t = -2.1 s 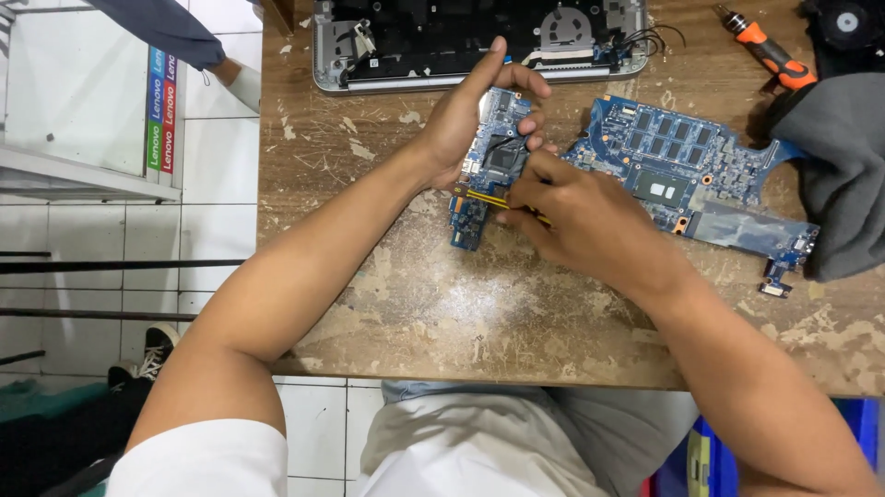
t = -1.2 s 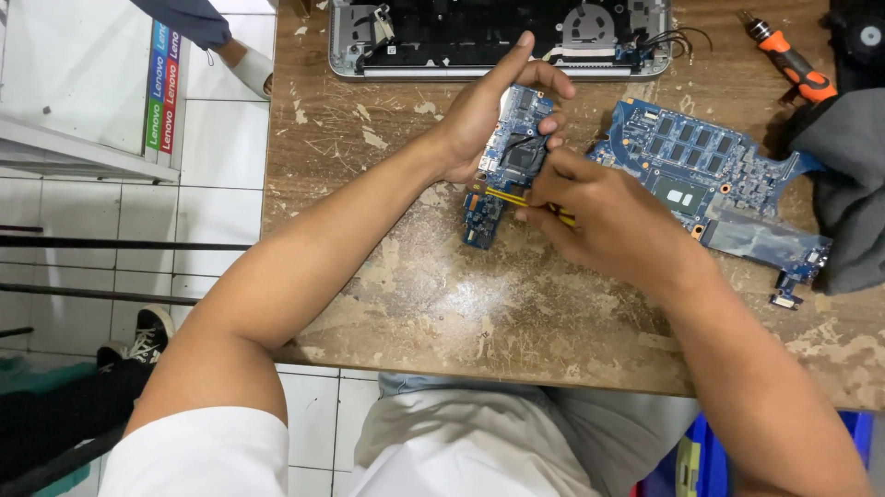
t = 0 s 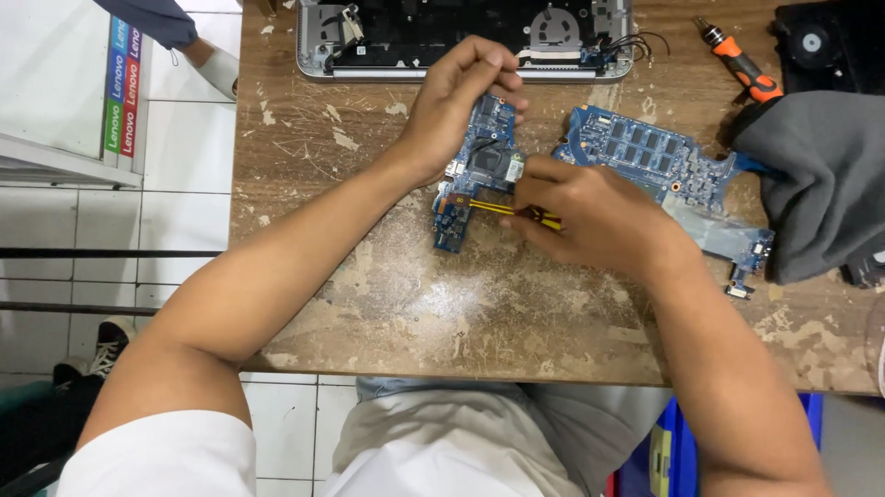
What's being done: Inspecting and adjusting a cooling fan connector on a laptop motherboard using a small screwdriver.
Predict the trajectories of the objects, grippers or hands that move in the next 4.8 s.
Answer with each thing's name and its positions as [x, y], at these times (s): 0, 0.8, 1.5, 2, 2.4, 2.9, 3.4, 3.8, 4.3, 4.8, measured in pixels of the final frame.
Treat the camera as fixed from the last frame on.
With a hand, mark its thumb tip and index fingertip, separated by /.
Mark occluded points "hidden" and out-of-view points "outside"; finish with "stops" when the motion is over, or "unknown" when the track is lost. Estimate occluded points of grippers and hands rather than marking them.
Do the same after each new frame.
blue laptop motherboard: [603, 157] [583, 165] [592, 175] stops
yellow-handled brush: [534, 217] [522, 239] [516, 266] [529, 267] [512, 273] [523, 254] [495, 259] [520, 261] [503, 244] [511, 252]
left hand: [499, 62]/[514, 71] [531, 154]/[530, 143] stops
right hand: [510, 223]/[523, 217] [496, 243]/[521, 245] [501, 271]/[515, 268] [503, 275]/[520, 268] [484, 277]/[511, 273] [498, 263]/[518, 261] [476, 266]/[490, 265] [491, 273]/[516, 270] [477, 250]/[495, 253] [485, 266]/[491, 262]

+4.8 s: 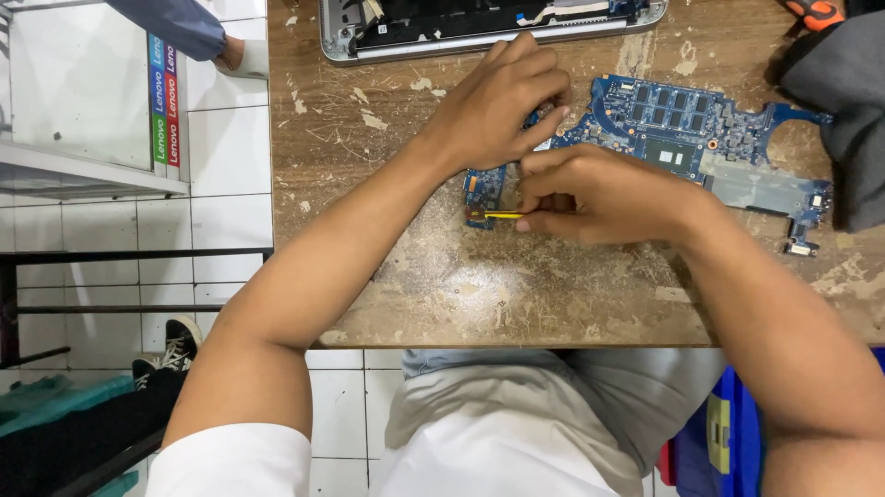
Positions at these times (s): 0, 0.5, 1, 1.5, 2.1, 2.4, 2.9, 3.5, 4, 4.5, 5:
blue laptop motherboard: [633, 133] [632, 132] [629, 122] [629, 106] [624, 121] [624, 132] [621, 133] [610, 134] stops
yellow-handled brush: [548, 217] [553, 218] [568, 194] [579, 177] [567, 203] [544, 226] [557, 215] [552, 210] [542, 205] [534, 205] [526, 199]
left hand: [567, 114]/[558, 110] [568, 115]/[557, 110] [526, 29]/[530, 49] [513, 41]/[476, 77] [470, 207]/[452, 163] [465, 204]/[453, 172] [462, 198]/[456, 173] [456, 206]/[452, 165] [452, 204]/[451, 165] stops
right hand: [521, 233]/[527, 229] [536, 231]/[541, 228] [551, 205]/[571, 198] [562, 184]/[574, 175] [556, 212]/[560, 209] [536, 235]/[524, 232] [550, 221]/[545, 223] [529, 220]/[545, 217] [521, 214]/[529, 208] [517, 207]/[523, 206] [498, 203]/[505, 193]

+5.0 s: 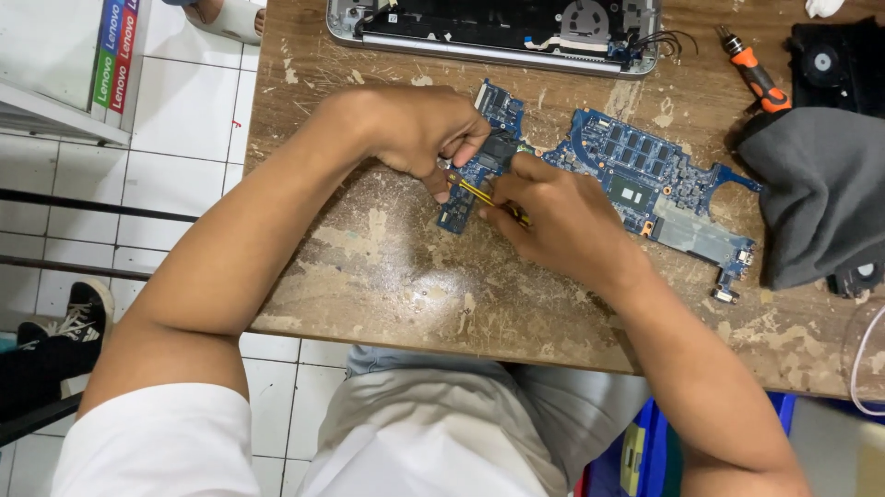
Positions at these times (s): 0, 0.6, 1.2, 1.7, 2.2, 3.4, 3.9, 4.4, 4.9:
blue laptop motherboard: [603, 166] [595, 158] [593, 156] [598, 161] [600, 157] [602, 160] [604, 157] [614, 154] [620, 145]
yellow-handled brush: [513, 213] [521, 201] [533, 214] [518, 213] [535, 216] [533, 224] [527, 208] [533, 202] [546, 199]
right hand: [486, 212]/[493, 204] [496, 208]/[503, 203] [511, 226]/[526, 224] [491, 222]/[502, 215] [521, 221]/[520, 219] [525, 229]/[520, 227] [515, 219]/[509, 211] [523, 211]/[513, 205] [537, 205]/[529, 201]

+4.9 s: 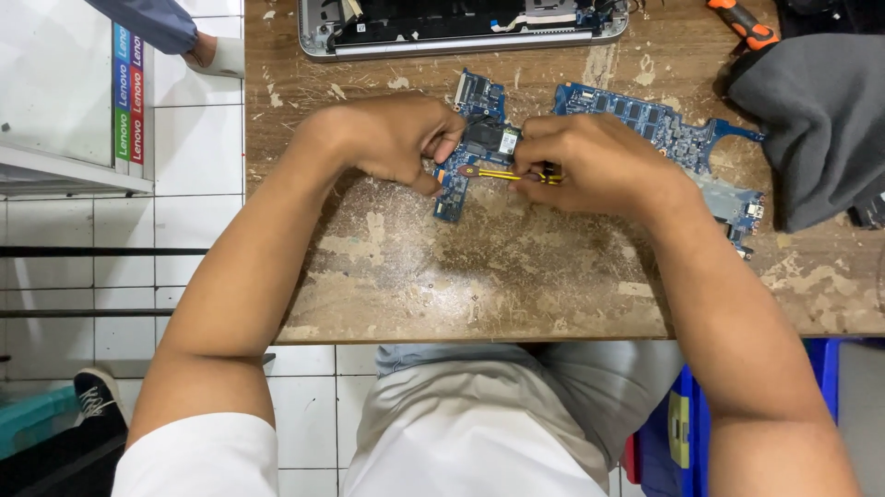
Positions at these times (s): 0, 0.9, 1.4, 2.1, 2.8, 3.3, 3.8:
blue laptop motherboard: [600, 112] [607, 101] [602, 103] [596, 113] [594, 125] [594, 116] [592, 132]
yellow-handled brush: [536, 178] [543, 163] [539, 165] [537, 178] [513, 183] [529, 181] [513, 205]
right hand: [529, 185]/[521, 183] [525, 171]/[536, 157] [525, 176]/[537, 161] [519, 185]/[531, 178] [496, 190]/[501, 187] [510, 190]/[524, 188] [487, 217]/[502, 216]

